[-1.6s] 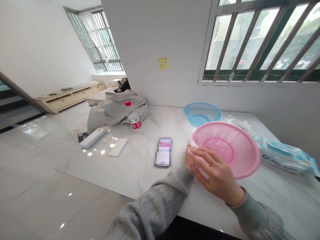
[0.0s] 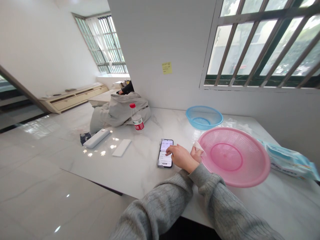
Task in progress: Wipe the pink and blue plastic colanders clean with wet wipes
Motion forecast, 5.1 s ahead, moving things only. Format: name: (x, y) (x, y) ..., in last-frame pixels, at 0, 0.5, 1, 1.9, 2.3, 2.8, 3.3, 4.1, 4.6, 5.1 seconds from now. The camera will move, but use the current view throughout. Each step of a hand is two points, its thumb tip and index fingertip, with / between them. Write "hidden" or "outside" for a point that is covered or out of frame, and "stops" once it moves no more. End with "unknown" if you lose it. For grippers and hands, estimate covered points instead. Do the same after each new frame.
pink plastic colander: hidden (227, 151) (214, 148) (227, 135) (224, 140) (224, 143) (229, 140) (227, 145) (226, 146) (235, 147)
white wet wipe: hidden hidden (188, 137) (199, 143) (211, 145) (202, 139) (196, 138) (210, 142) (209, 142) (224, 154)
right hand: (175, 157)/(166, 154) (202, 165)/(197, 149) (209, 170)/(205, 167) (251, 145)/(243, 139) (246, 147)/(235, 142) (249, 147)/(237, 141) (258, 145)/(248, 139) (242, 148)/(231, 143) (218, 163)/(217, 148) (212, 166)/(210, 158)

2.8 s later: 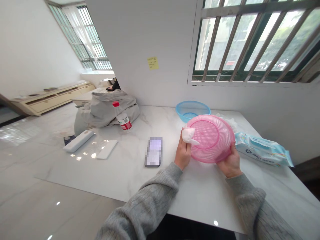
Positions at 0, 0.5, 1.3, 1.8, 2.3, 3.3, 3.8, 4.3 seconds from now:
pink plastic colander: (210, 139) (215, 135) (213, 141) (212, 141) (220, 142) (200, 152) (209, 137) (214, 135)
white wet wipe: (189, 136) (184, 135) (196, 139) (196, 139) (210, 150) hidden hidden (192, 146)
left hand: (191, 141)/(186, 129) (187, 142)/(185, 130) (203, 154)/(202, 137) (197, 150)/(202, 144) (208, 162)/(215, 153) (179, 134)/(189, 137) unknown
right hand: (233, 141)/(223, 136) (241, 139)/(232, 134) (227, 142)/(217, 139) (205, 159)/(204, 144) (200, 161)/(198, 154) (218, 175)/(212, 161) (230, 152)/(222, 151) (238, 143)/(232, 137)

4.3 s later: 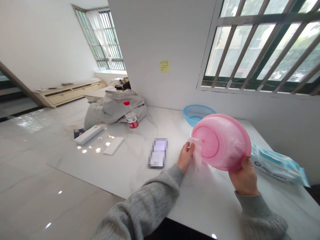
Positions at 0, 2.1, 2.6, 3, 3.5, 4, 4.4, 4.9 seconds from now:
pink plastic colander: (221, 142) (214, 147) (221, 146) (224, 145) (227, 144) (213, 150) (209, 140) (212, 149)
white wet wipe: (197, 151) (187, 154) (190, 154) (193, 163) (200, 159) (204, 171) (196, 154) (189, 155)
left hand: (194, 144)/(196, 144) (190, 141)/(199, 145) (189, 143)/(195, 148) (195, 150)/(195, 153) (206, 161)/(208, 153) (210, 175)/(211, 165) (190, 142)/(195, 141) (184, 139)/(194, 140)
right hand: (248, 153)/(240, 146) (238, 154)/(238, 154) (241, 154)/(239, 148) unknown

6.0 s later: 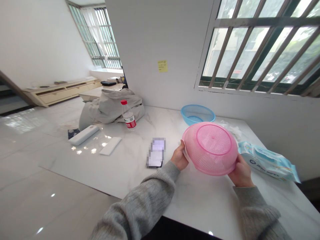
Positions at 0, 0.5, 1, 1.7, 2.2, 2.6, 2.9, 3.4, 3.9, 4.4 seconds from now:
pink plastic colander: (210, 148) (203, 137) (210, 149) (203, 138) (207, 141) (208, 145) (210, 144) (213, 145) (206, 139) (210, 136)
white wet wipe: (186, 152) (189, 153) (188, 159) (188, 152) (186, 153) (187, 155) (186, 154) (188, 155) (194, 158) (197, 154)
left hand: (183, 139)/(192, 139) (185, 139)/(190, 138) (184, 139)/(190, 139) (185, 141)/(189, 140) (182, 139)/(191, 138) (185, 140)/(191, 140) (184, 139)/(192, 139) (187, 141)/(189, 142) (187, 142)/(190, 144) (195, 154)/(196, 146)
right hand: (233, 150)/(230, 146) (221, 149)/(214, 145) (232, 149)/(228, 146) (224, 150)/(223, 145) (233, 149)/(227, 147) (229, 151)/(228, 146) (238, 149)/(232, 145) (237, 150)/(234, 145) (227, 148)/(223, 146) (230, 149)/(226, 145)

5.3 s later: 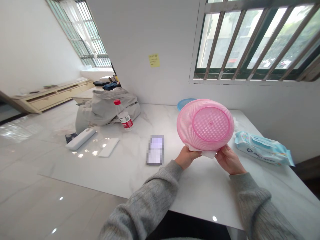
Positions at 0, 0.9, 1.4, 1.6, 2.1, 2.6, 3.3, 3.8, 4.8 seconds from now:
pink plastic colander: (205, 125) (205, 126) (194, 123) (201, 125) (205, 125) (201, 125) (206, 131) (209, 135) (215, 137)
white wet wipe: (203, 153) (200, 153) (193, 148) (195, 152) (200, 150) (206, 150) (223, 152) (231, 153) hidden
left hand: (204, 153)/(203, 145) (200, 152)/(198, 144) (198, 149)/(195, 142) (205, 152)/(204, 144) (199, 149)/(199, 145) (200, 151)/(200, 145) (188, 138)/(193, 139) (188, 138)/(196, 139) (190, 138)/(201, 144)
right hand: (221, 145)/(219, 142) (227, 142)/(223, 138) (204, 157)/(202, 150) (206, 151)/(206, 150) (215, 145)/(216, 150) (213, 147)/(212, 148) (222, 143)/(224, 141) (230, 144)/(232, 150) unknown

